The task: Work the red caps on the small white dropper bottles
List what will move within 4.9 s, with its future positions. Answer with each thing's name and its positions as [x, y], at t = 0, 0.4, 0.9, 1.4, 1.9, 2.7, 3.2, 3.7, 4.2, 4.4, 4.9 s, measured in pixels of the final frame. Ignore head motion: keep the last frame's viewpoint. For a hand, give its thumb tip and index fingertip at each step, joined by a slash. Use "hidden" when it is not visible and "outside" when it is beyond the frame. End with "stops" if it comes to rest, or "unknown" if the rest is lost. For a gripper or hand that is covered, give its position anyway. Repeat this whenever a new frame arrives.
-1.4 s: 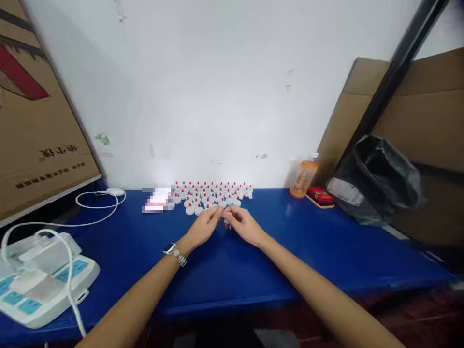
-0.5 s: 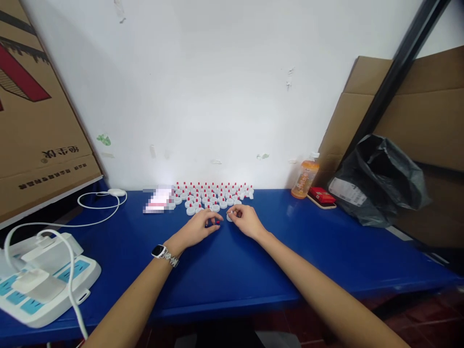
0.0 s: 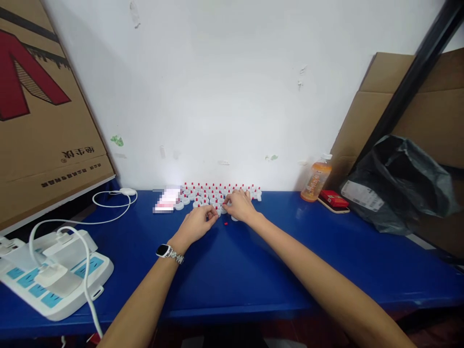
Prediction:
white dropper bottle: [225, 208] [239, 207] [235, 220] [230, 213] [231, 213] [245, 209] hidden hidden hidden hidden hidden
small red cap: [225, 202] [234, 204] hidden hidden hidden hidden [227, 224] [227, 224] [227, 224] hidden hidden
white dropper bottle: hidden hidden hidden hidden hidden hidden hidden hidden [223, 207] [220, 211] [231, 213]
left hand: [219, 216]/[217, 220] [224, 205]/[221, 211] [230, 215]/[229, 222] [227, 206]/[220, 220] [228, 205]/[222, 221] [225, 218]/[223, 219] [216, 218]/[220, 215] [210, 211]/[210, 211] [209, 209]/[209, 210] [208, 209]/[209, 210] [224, 209]/[222, 214]
right hand: [224, 204]/[226, 204] [234, 207]/[229, 206] [232, 221]/[229, 216] [230, 216]/[226, 217] [231, 216]/[227, 218] [243, 209]/[240, 207] [239, 208]/[239, 208] [224, 205]/[223, 206] [222, 204]/[220, 200] [215, 213]/[217, 209] [229, 213]/[226, 211]

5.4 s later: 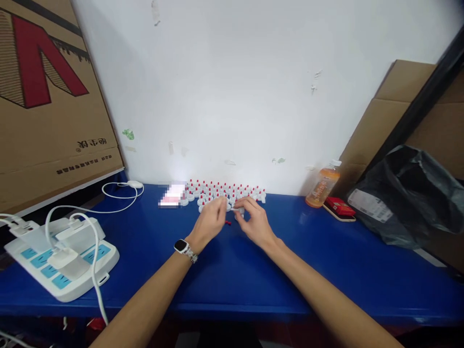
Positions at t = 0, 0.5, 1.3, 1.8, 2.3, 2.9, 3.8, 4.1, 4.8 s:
white dropper bottle: [239, 211] [247, 203] hidden hidden hidden hidden hidden hidden hidden
white dropper bottle: hidden hidden hidden [242, 198] [238, 217] [233, 211] [244, 202] hidden hidden
left hand: [224, 201]/[223, 212] [230, 215]/[232, 214] [226, 212]/[226, 216] [226, 208]/[227, 208] [233, 211]/[231, 217] [224, 200]/[222, 214] [224, 212]/[223, 216] [219, 213]/[219, 217] [210, 218]/[211, 222]
right hand: [239, 211]/[236, 209] [245, 202]/[244, 200] [237, 202]/[239, 202] [236, 196]/[235, 195] [235, 218]/[232, 212] [232, 212]/[224, 209] [241, 197]/[239, 199] [239, 203]/[237, 205] [215, 203]/[219, 202]

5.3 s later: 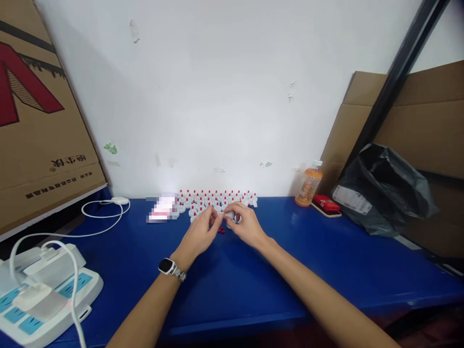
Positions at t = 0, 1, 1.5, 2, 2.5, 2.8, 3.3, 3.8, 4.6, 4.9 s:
white dropper bottle: [231, 216] [241, 212] hidden hidden hidden hidden hidden hidden hidden hidden
white dropper bottle: hidden hidden hidden [210, 217] [227, 214] [233, 220] [234, 218] [248, 212] hidden hidden
left hand: [222, 215]/[218, 221] [221, 227]/[223, 226] [200, 215]/[197, 223] [195, 211]/[192, 222] [209, 214]/[208, 219] [226, 221]/[226, 226] [227, 211]/[228, 222] [217, 219]/[216, 224] [205, 229]/[209, 228] [206, 234]/[209, 230]
right hand: [227, 216]/[223, 214] [234, 213]/[232, 211] [210, 210]/[210, 213] [208, 216]/[204, 209] [221, 216]/[218, 214] [230, 223]/[226, 217] [230, 219]/[223, 213] [247, 210]/[242, 206] [218, 213]/[216, 215] [216, 218]/[213, 218]

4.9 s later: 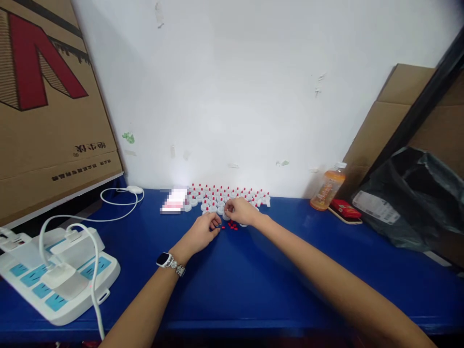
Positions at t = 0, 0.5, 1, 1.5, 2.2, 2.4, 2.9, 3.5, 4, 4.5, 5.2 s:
white dropper bottle: hidden hidden [241, 197] [243, 220] [246, 216] [274, 204] [253, 213] hidden hidden hidden hidden
left hand: [218, 229]/[222, 226] [224, 227]/[227, 227] [226, 221]/[226, 225] [236, 222]/[236, 226] [237, 208]/[236, 221] [212, 194]/[212, 209] [238, 223]/[237, 222] [232, 233]/[225, 232] [231, 233]/[226, 232] [234, 238]/[227, 231] [235, 225]/[236, 223]
right hand: [228, 214]/[225, 214] [232, 201]/[234, 201] [236, 197]/[235, 196] [240, 225]/[234, 215] [243, 218]/[234, 215] [267, 207]/[262, 205] [253, 212]/[250, 211] [230, 199]/[229, 197] [243, 216]/[238, 211] [242, 232]/[239, 229] [248, 222]/[247, 221]

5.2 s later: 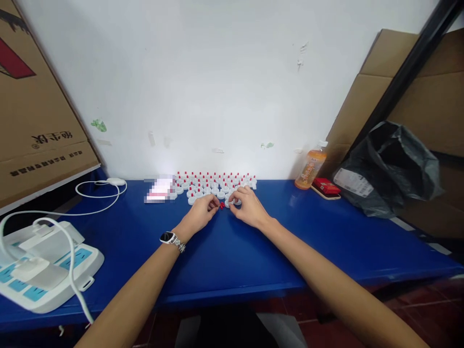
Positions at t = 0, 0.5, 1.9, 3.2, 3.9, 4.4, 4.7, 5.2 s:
white dropper bottle: hidden hidden hidden hidden [239, 183] [225, 197] [238, 193] hidden
left hand: [219, 209]/[220, 207] [210, 208]/[211, 208] [214, 208]/[217, 211] [214, 196]/[214, 195] [218, 190]/[218, 193] [221, 193]/[220, 202] [216, 188]/[216, 192] [213, 192]/[215, 191]
right hand: [231, 205]/[230, 205] [222, 203]/[223, 203] [220, 201]/[223, 196] [240, 188]/[237, 187] [237, 183]/[234, 181] [225, 200]/[220, 192] [235, 193]/[234, 190] [225, 202]/[221, 201]

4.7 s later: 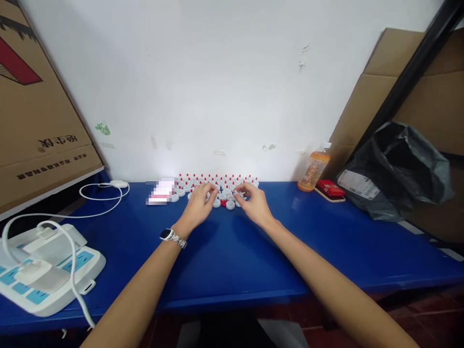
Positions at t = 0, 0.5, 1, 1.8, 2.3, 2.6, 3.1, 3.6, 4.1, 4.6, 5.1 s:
white dropper bottle: hidden hidden [234, 188] [233, 200] [230, 200] [232, 192] [239, 195] hidden hidden hidden hidden
white dropper bottle: hidden hidden hidden hidden hidden hidden hidden hidden hidden [243, 193] [233, 198]
left hand: [218, 190]/[218, 194] [214, 195]/[217, 193] [214, 197]/[215, 198] [227, 199]/[225, 202] [223, 195]/[221, 205] [221, 181]/[219, 196] [227, 191]/[227, 190] [220, 208]/[220, 211] [218, 204]/[219, 200] [229, 202]/[229, 203] [229, 197]/[227, 201]
right hand: [237, 195]/[235, 192] [226, 204]/[223, 204] [232, 187]/[231, 186] [229, 201]/[227, 198] [229, 201]/[226, 200] [232, 192]/[227, 190] [236, 195]/[235, 194] [234, 207]/[233, 208] [237, 203]/[233, 199] [243, 192]/[241, 191] [230, 200]/[226, 192]

